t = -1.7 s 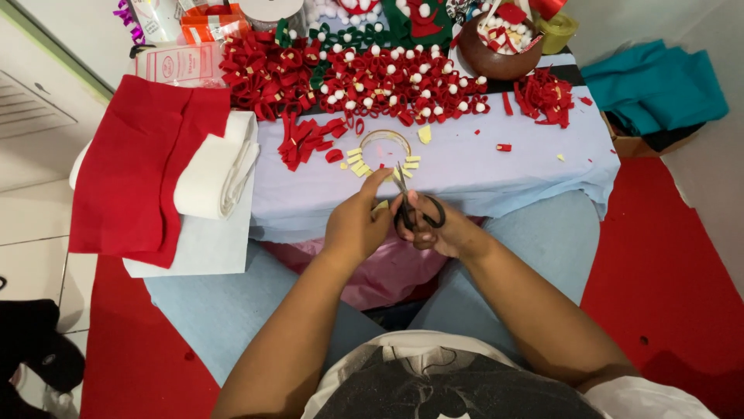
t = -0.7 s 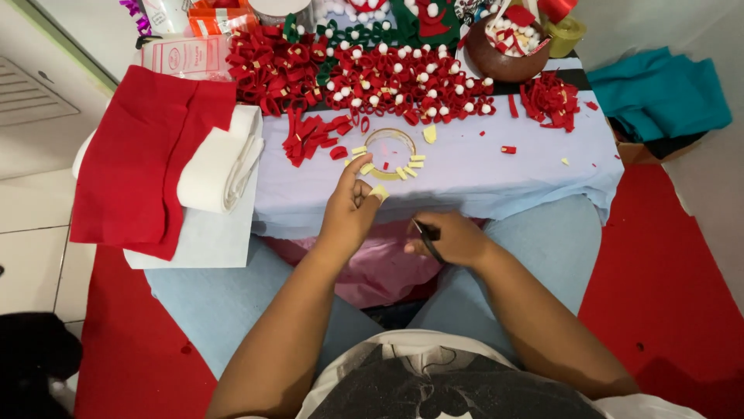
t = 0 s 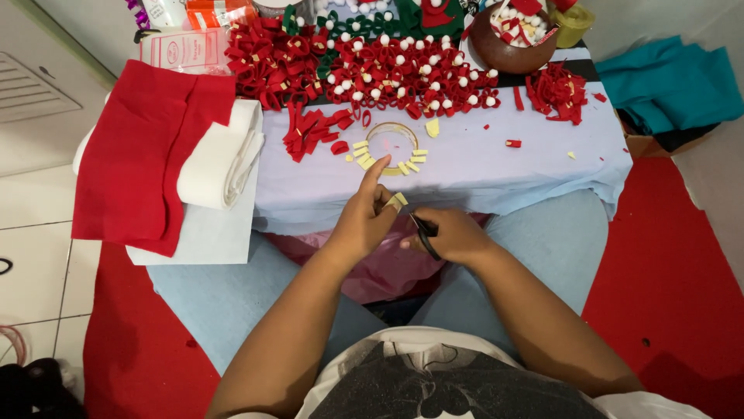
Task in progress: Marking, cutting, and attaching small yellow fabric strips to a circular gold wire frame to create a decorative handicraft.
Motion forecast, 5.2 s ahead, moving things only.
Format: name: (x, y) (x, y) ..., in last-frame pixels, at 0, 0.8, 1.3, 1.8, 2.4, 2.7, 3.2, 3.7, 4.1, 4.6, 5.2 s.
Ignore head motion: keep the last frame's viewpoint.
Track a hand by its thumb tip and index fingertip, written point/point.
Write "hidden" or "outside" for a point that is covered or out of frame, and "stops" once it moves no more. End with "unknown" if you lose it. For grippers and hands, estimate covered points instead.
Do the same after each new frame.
black-handled scissors: (421, 230) (419, 229) (417, 224) (406, 201) (403, 202) (403, 202) (402, 201) (407, 209) (403, 208) (434, 209) (477, 161)
pale yellow tape piece: (395, 203) (395, 203) (393, 201) hidden hidden hidden hidden hidden (383, 191) (371, 184) (449, 167)
small yellow strip: (420, 152) (420, 152) (420, 152) (420, 152) (420, 152) (420, 152) (420, 152) (420, 172) stops
left hand: (389, 209)/(386, 160) (390, 209)/(387, 160) (387, 207)/(386, 161) (378, 206)/(386, 166) (386, 195)/(390, 165) (385, 197)/(389, 166) (382, 199)/(385, 170) (382, 201)/(389, 172) (371, 194)/(377, 170) (365, 187)/(363, 156) (391, 207)/(404, 180)
right hand: (404, 239)/(420, 237) (401, 241)/(418, 238) (403, 239)/(421, 237) (394, 212)/(405, 210) (404, 214)/(401, 197) (404, 212)/(403, 194) (409, 214)/(407, 192) (407, 219)/(407, 202) (406, 219)/(402, 193) (406, 216)/(413, 194) (457, 166)/(464, 156)

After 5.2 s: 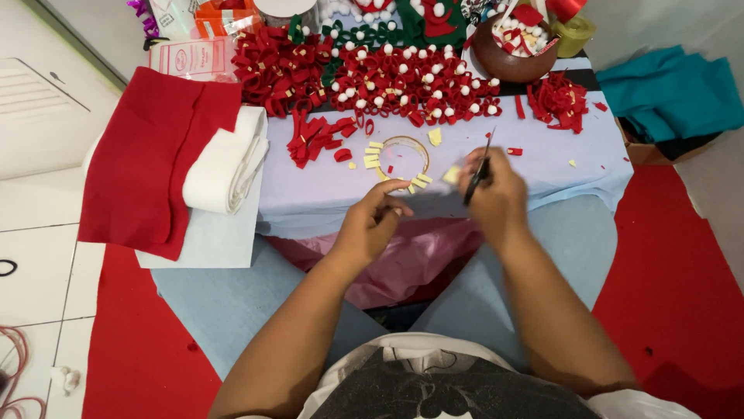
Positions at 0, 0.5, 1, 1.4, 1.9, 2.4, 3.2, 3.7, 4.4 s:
black-handled scissors: (480, 170) (508, 150) (438, 129) (502, 121) (499, 152) (607, 88) (575, 84) (579, 81) (577, 116)
pale yellow tape piece: (452, 175) (479, 162) (480, 166) (481, 170) (491, 156) hidden hidden hidden (563, 100)
pale yellow tape piece: (435, 136) (435, 136) (457, 130) (474, 125) (491, 152) hidden hidden hidden hidden
left hand: (396, 213)/(409, 187) (385, 203)/(400, 186) (380, 203)/(394, 194) (380, 203)/(394, 195) (379, 200)/(388, 189) (375, 197)/(387, 191) (343, 186)/(349, 175) (339, 170)/(340, 164) (347, 177)/(347, 169)
right hand: (461, 174)/(467, 165) (490, 159)/(508, 142) (425, 138)/(442, 105) (482, 136)/(497, 110) (484, 168)/(494, 142) (602, 97)/(622, 63) (569, 109)/(586, 74) (576, 101)/(587, 73) (559, 114)/(596, 88)

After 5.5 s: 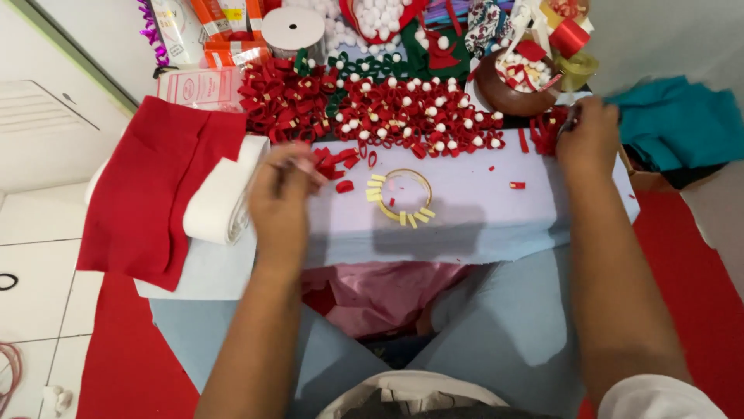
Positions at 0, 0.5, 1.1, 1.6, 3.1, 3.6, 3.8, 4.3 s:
black-handled scissors: (571, 119) (592, 93) (554, 121) (464, 215) (469, 218) stops
red felt strip: hidden hidden hidden (331, 171) (433, 241) (429, 242) stops
left hand: (304, 164)/(306, 153) (295, 150)/(298, 141) (291, 144)/(295, 142) (334, 176)/(334, 158) (423, 253)/(415, 273) (422, 252)/(396, 277) (410, 241)/(410, 264) (411, 247)/(419, 241)
right hand: (572, 132)/(580, 106) (585, 108)/(599, 91) (531, 116)/(561, 89) (439, 235)/(443, 203) (437, 231)/(453, 216) (438, 228)/(456, 216) stops

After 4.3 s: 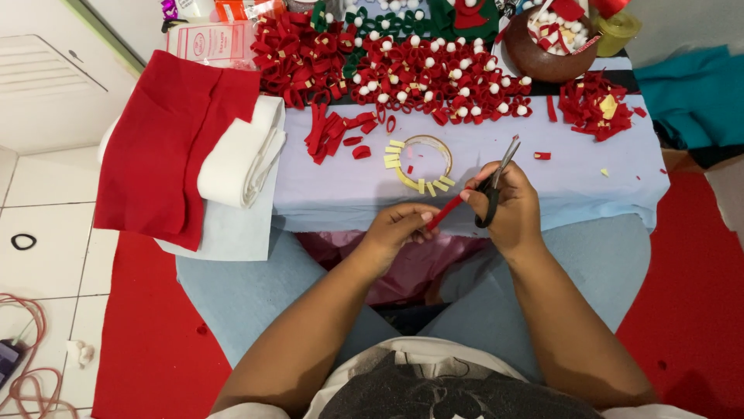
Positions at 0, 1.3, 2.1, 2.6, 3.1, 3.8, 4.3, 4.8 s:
black-handled scissors: (493, 184) (464, 224) (461, 219) (504, 213) (542, 205) (491, 220) (465, 230) (503, 209)
red felt strip: (444, 211) (436, 210) (436, 217) (451, 213) (486, 208) (443, 235) (436, 252) (424, 224)
left hand: (427, 215)/(436, 210) (437, 217)/(434, 208) (426, 215)/(430, 215) (419, 212)/(423, 214) (413, 230)/(418, 237) (427, 262)/(418, 263) (438, 251)/(439, 251) (424, 230)/(429, 220)
right hand: (461, 191)/(479, 179) (440, 219)/(452, 210) (434, 222)/(447, 208) (476, 215)/(494, 209) (507, 208)/(532, 200) (465, 235)/(479, 219) (447, 245)/(451, 226) (475, 227)/(486, 198)

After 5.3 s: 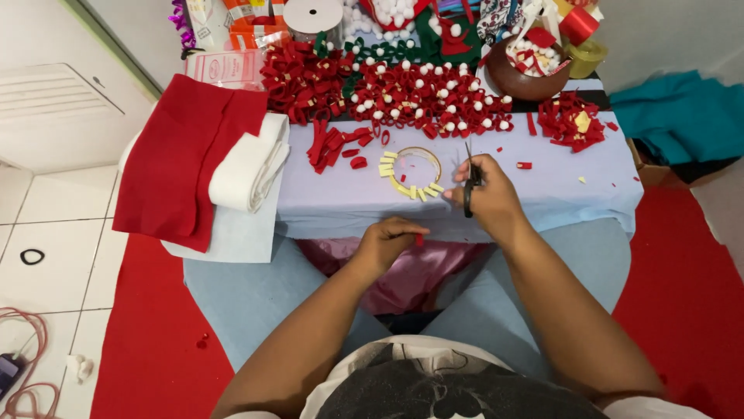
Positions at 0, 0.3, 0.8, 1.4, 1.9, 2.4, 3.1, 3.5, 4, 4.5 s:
red felt strip: (420, 240) (412, 226) (414, 178) (404, 179) (401, 181) (421, 182) (422, 184) (428, 180) (425, 178) (418, 176)
small yellow strip: (436, 187) (438, 188) (437, 181) (430, 179) (432, 169) (433, 159) (433, 164) (441, 162) (440, 165) (428, 165)
left hand: (414, 237)/(428, 230) (404, 222)/(423, 218) (406, 172)/(419, 164) (403, 178)/(408, 169) (397, 173)/(399, 149) (421, 183)/(421, 167) (413, 183)/(404, 158) (421, 184)/(411, 164) (427, 182)/(414, 163) (419, 178)/(396, 158)
right hand: (448, 191)/(463, 168) (446, 183)/(457, 158) (441, 175)/(448, 163) (438, 179)/(458, 159) (432, 183)/(465, 161) (427, 180)/(462, 163) (428, 185)/(463, 162) (431, 180)/(470, 158) (432, 182)/(467, 161) (424, 189)/(465, 165)

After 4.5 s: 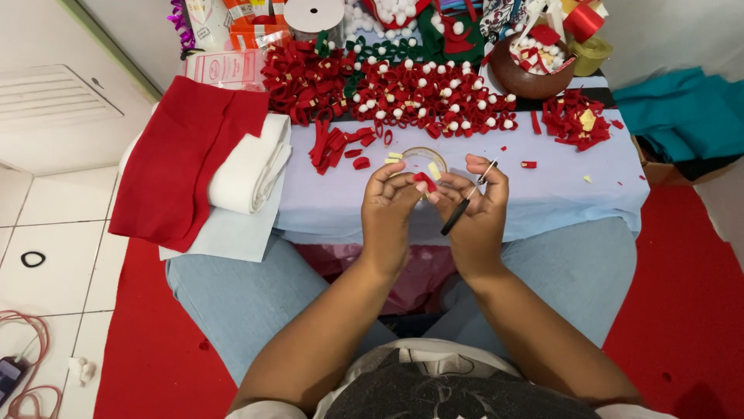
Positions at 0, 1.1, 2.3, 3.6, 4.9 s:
small yellow strip: (435, 171) (436, 190) hidden hidden hidden
left hand: (425, 183)/(401, 163) (427, 185)/(405, 162) (439, 191)/(417, 165) (433, 191)/(414, 155) (441, 195)/(424, 173)

